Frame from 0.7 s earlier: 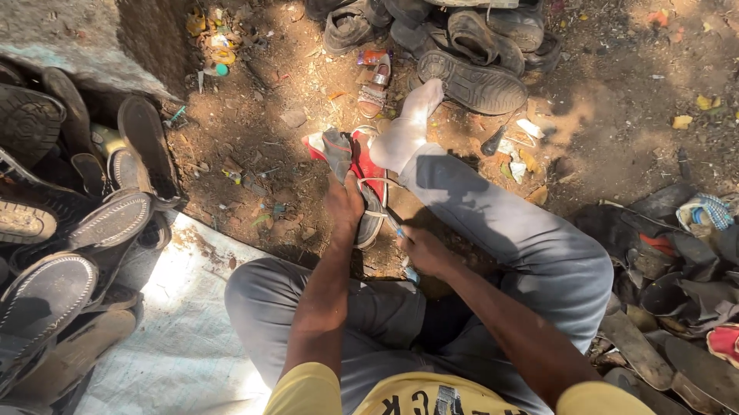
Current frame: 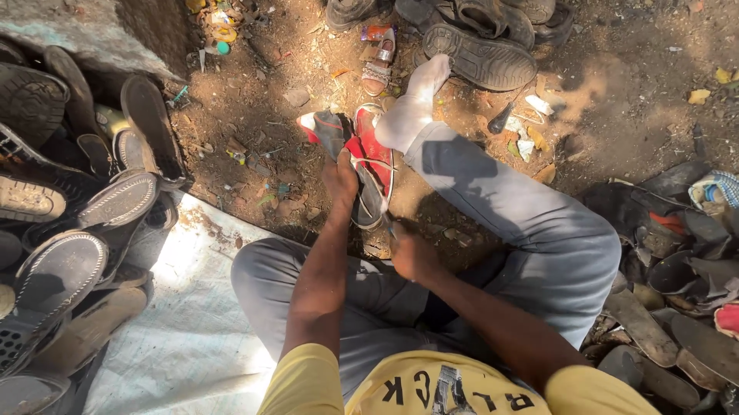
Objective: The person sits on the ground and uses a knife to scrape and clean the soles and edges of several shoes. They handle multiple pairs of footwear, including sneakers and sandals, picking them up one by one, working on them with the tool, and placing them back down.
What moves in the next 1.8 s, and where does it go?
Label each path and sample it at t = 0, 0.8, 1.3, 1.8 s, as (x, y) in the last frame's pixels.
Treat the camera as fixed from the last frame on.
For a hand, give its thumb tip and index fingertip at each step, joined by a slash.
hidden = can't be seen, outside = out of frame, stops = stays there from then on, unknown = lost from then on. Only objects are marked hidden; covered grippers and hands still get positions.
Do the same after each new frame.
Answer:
red and black sneaker: (331, 138) (356, 130) (364, 123) (354, 129)
blue-handled knife: (389, 225) (400, 210) (406, 209) (388, 224)
left hand: (344, 153)/(339, 146) (382, 170)/(378, 182) (386, 164)/(387, 180) (371, 162)/(375, 164)
right hand: (391, 242)/(395, 226) (399, 226)/(405, 216) (408, 223)/(413, 214) (396, 250)/(398, 239)

